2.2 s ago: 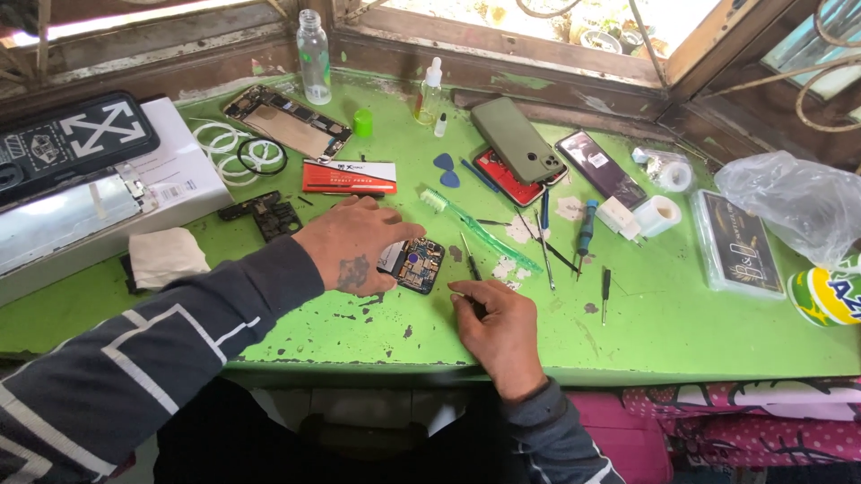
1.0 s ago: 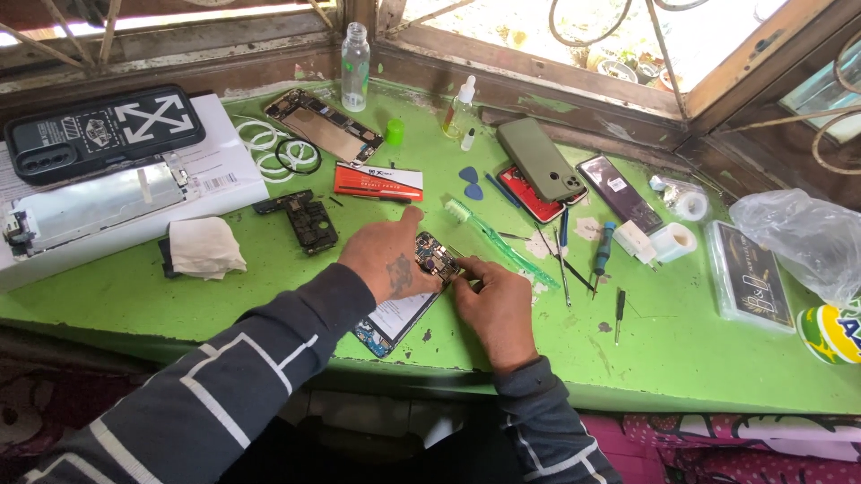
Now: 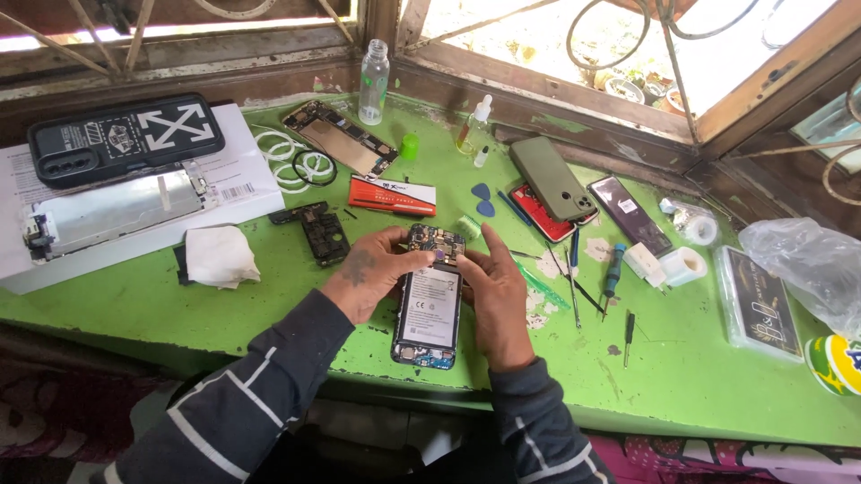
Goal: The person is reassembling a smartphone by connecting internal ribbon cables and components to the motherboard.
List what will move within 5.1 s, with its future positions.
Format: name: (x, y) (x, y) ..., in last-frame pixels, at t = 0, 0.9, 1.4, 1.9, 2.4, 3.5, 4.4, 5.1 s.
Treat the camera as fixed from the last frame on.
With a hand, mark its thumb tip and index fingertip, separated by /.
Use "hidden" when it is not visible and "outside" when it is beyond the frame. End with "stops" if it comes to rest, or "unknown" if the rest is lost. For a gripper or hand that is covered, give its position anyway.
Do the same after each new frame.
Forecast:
left hand: (437, 256)/(431, 245) (419, 223)/(419, 208) (419, 231)/(423, 223) (421, 231)/(425, 225) (420, 231)/(418, 233) (414, 240)/(428, 210) (416, 242)/(424, 194) (418, 240)/(427, 229)
right hand: (454, 258)/(481, 225) (436, 259)/(469, 202) (430, 267)/(457, 207) (427, 271)/(454, 207) (427, 263)/(451, 200) (428, 254)/(425, 209) (422, 254)/(419, 187) (431, 254)/(435, 184)

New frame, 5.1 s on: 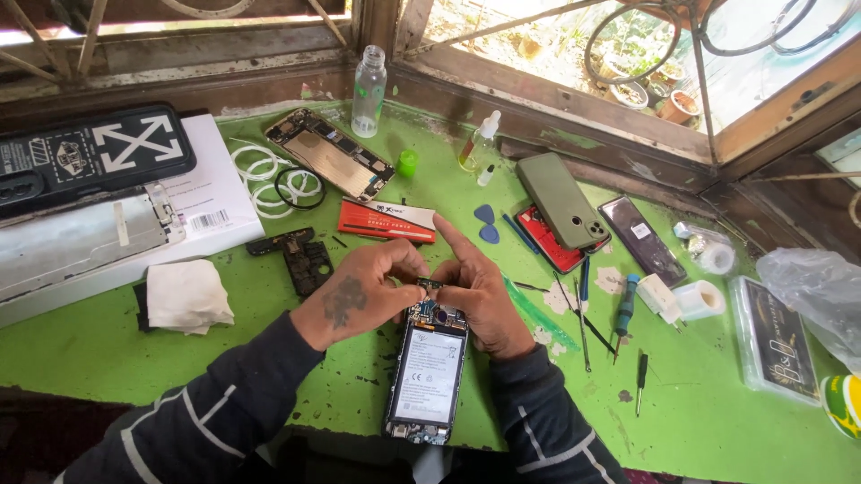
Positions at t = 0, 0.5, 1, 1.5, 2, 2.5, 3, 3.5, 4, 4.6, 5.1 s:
opened smartphone with exposed battery and motherboard: (429, 364) (431, 372) (430, 389) (428, 390) (428, 391) (427, 391) (424, 390) (424, 389) (394, 372) stops
left hand: (418, 285)/(427, 270) (417, 293)/(426, 284) (423, 307)/(433, 302) (428, 304)/(438, 297) (420, 305)/(435, 296) (425, 295)/(431, 289) (428, 302)/(425, 298) (426, 297)/(430, 294) (433, 296)/(435, 283) (455, 311)/(462, 299) (451, 322)/(451, 326)
right hand: (431, 300)/(438, 217) (429, 305)/(439, 222) (442, 316)/(445, 231) (437, 320)/(440, 230) (435, 319)/(443, 230) (433, 320)/(443, 231) (433, 314)/(442, 229) (442, 322)/(446, 231) (443, 322)/(466, 255) (461, 358)/(477, 289) (466, 365)/(477, 295)

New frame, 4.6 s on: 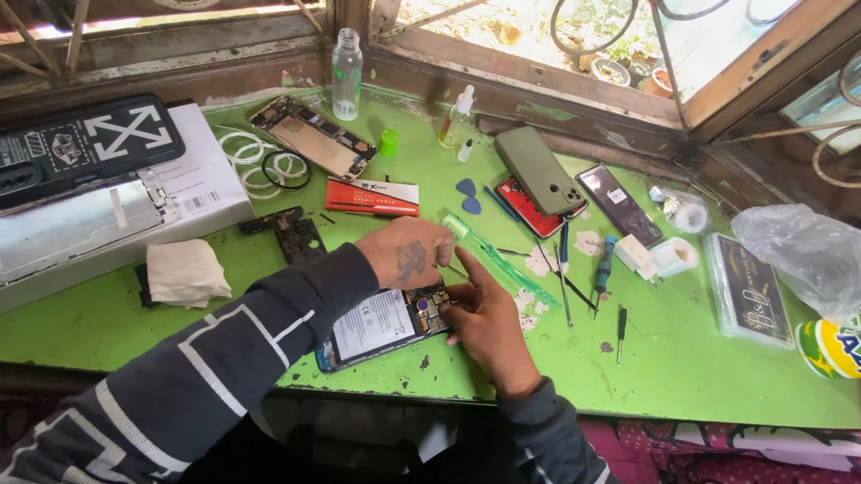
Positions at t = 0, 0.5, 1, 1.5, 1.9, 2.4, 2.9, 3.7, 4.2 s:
opened smartphone with exposed battery and motherboard: (383, 325) (379, 324) (373, 325) (378, 323) (379, 315) (383, 302) (382, 300) (374, 296) (373, 296)
left hand: (437, 272)/(443, 261) (432, 280)/(433, 284) (430, 289)/(435, 288) (428, 316)/(424, 278) (401, 356)/(421, 289) (386, 333)/(414, 299) (384, 334)/(411, 300) (429, 334)/(432, 299) (428, 333)/(432, 299)
right hand: (443, 313)/(456, 250) (448, 319)/(456, 255) (450, 332)/(459, 269) (448, 335)/(451, 304) (441, 354)/(441, 325) (456, 315)/(446, 299) (466, 317)/(441, 298) (473, 313)/(443, 300) (463, 309)/(453, 297)

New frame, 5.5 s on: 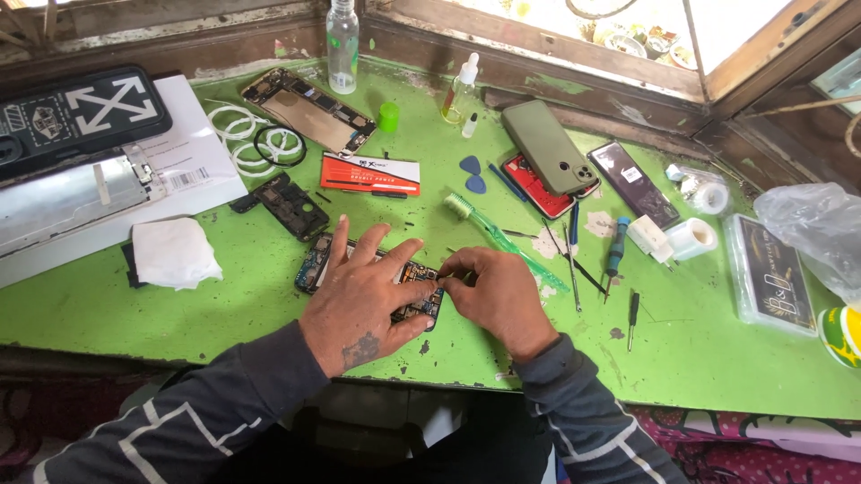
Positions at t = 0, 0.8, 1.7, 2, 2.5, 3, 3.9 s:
left hand: (430, 319)/(434, 286) (431, 304)/(422, 275) (424, 272)/(426, 270) (425, 272)/(430, 270) (428, 277)/(431, 273) (427, 277)/(429, 280) (429, 283)/(426, 279)

